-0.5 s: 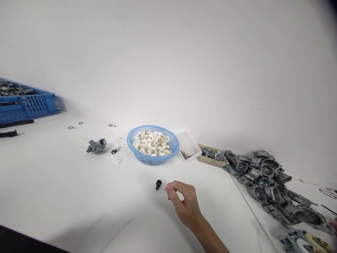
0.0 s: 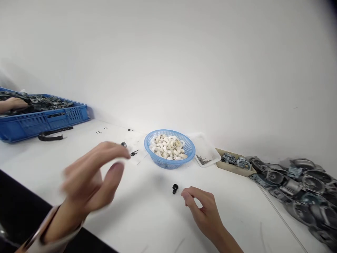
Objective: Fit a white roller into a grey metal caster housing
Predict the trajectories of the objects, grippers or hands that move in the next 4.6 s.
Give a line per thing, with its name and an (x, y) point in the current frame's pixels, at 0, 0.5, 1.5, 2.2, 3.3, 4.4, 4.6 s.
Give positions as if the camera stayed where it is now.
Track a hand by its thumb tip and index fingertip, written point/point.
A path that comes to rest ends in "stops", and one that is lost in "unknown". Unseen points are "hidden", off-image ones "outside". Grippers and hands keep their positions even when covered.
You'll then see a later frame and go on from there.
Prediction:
grey metal caster housing: (124, 145) (119, 148) (146, 160) (178, 197) (174, 196) stops
left hand: (114, 161)/(122, 155) (124, 141)/(116, 144) (149, 147)/(151, 150) (180, 171)/(187, 192) (167, 210)/(172, 189) (175, 217)/(187, 185) (177, 217)/(184, 183)
right hand: (185, 193)/(184, 202) (186, 193)/(185, 204) (178, 202)/(182, 182) (184, 207)/(183, 184) (179, 209)/(176, 177) (166, 142)/(168, 139) (173, 143)/(173, 140)

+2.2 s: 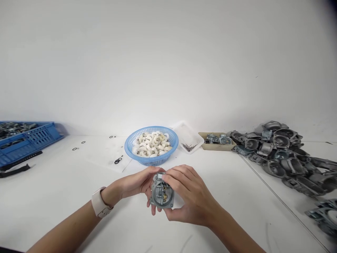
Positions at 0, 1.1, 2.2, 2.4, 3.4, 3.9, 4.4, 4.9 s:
grey metal caster housing: (162, 193) (162, 191) (163, 193) (161, 193) (157, 190) (162, 194) (161, 186) hidden
white plastic roller: hidden hidden hidden (156, 137) (155, 190) hidden hidden hidden
left hand: (161, 166)/(172, 184) (157, 207)/(160, 185) (165, 212)/(172, 177) (165, 212)/(169, 176) (162, 205)/(155, 185) (160, 194)/(157, 187) (159, 204)/(151, 192) unknown
right hand: (168, 200)/(162, 179) (169, 202)/(160, 172) (148, 139)/(150, 136) (153, 139)/(153, 136) (165, 189)/(155, 189) (134, 201)/(120, 194) (95, 240)/(91, 213) (114, 196)/(105, 178)

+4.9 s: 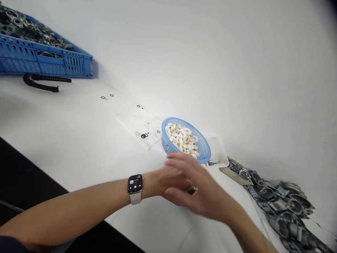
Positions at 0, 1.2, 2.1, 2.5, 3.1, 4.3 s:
right hand: (171, 187)/(167, 164) (210, 155)/(211, 155) (200, 185)/(197, 182) (199, 186)/(196, 183) (199, 200)/(197, 188) (189, 212)/(192, 180)

